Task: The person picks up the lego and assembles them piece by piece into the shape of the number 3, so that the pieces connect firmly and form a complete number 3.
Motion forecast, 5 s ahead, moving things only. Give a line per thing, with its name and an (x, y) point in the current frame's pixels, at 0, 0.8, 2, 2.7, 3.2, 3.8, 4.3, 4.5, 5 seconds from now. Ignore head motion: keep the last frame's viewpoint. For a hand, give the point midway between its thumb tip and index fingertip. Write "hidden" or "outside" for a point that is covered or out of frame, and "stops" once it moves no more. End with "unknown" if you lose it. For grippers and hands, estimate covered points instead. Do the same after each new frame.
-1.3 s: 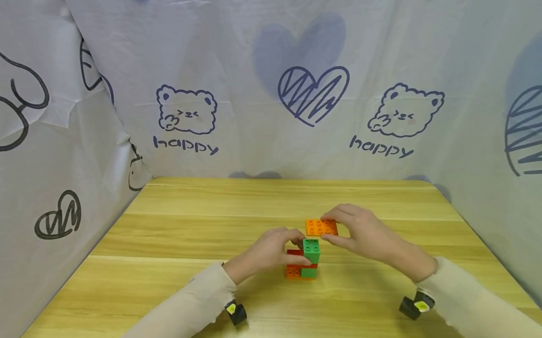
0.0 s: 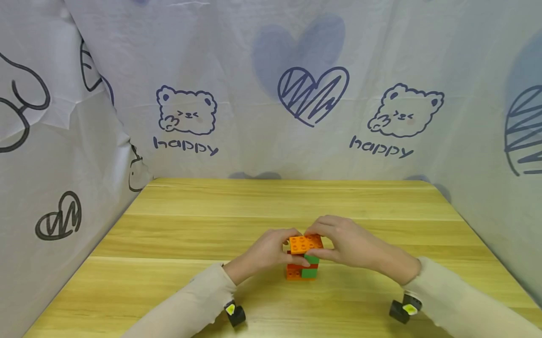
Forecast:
left hand: (304, 250) (304, 249) (304, 247) (301, 242) (301, 241) (293, 247) (289, 258) stops
right hand: (303, 243) (303, 242) (302, 242) (305, 241) (305, 241) (311, 247) stops

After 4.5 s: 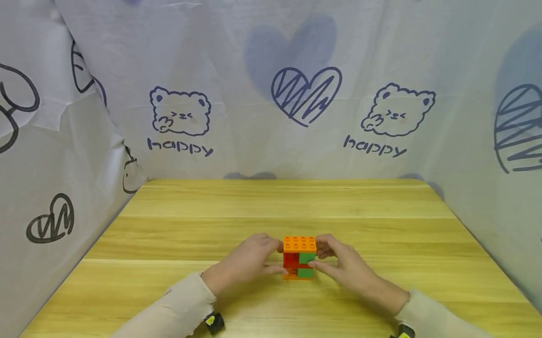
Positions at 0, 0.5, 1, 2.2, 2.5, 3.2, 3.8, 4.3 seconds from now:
flat orange lego plate: (300, 244) (299, 244) (299, 235) (297, 213) (296, 214) stops
green, red and orange lego assembly: (299, 265) (299, 265) (299, 258) (299, 238) stops
left hand: (283, 258) (282, 257) (285, 251) (286, 232) stops
right hand: (306, 250) (307, 249) (306, 242) (304, 220) (302, 221) stops

